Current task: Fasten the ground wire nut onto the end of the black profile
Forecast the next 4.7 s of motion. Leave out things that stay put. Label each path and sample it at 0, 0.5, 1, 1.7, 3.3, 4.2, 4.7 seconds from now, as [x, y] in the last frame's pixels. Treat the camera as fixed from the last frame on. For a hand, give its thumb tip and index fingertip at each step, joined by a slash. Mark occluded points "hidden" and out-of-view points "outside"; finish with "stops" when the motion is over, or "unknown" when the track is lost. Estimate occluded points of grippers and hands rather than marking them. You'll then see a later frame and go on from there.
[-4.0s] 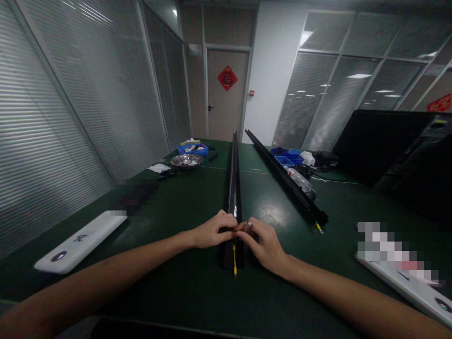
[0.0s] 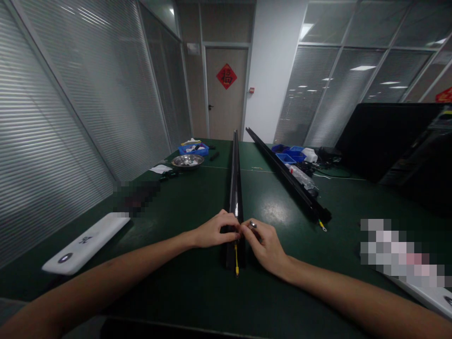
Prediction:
left hand: [243, 237]/[241, 238] [243, 237]/[241, 239] [243, 236]/[241, 239] [243, 235]/[240, 239] [206, 165]/[206, 171] [207, 168]/[211, 174] [207, 168]/[211, 174]
right hand: [243, 229]/[242, 239] [243, 228]/[242, 236] [242, 228]/[240, 235] [242, 230]/[239, 232] stops

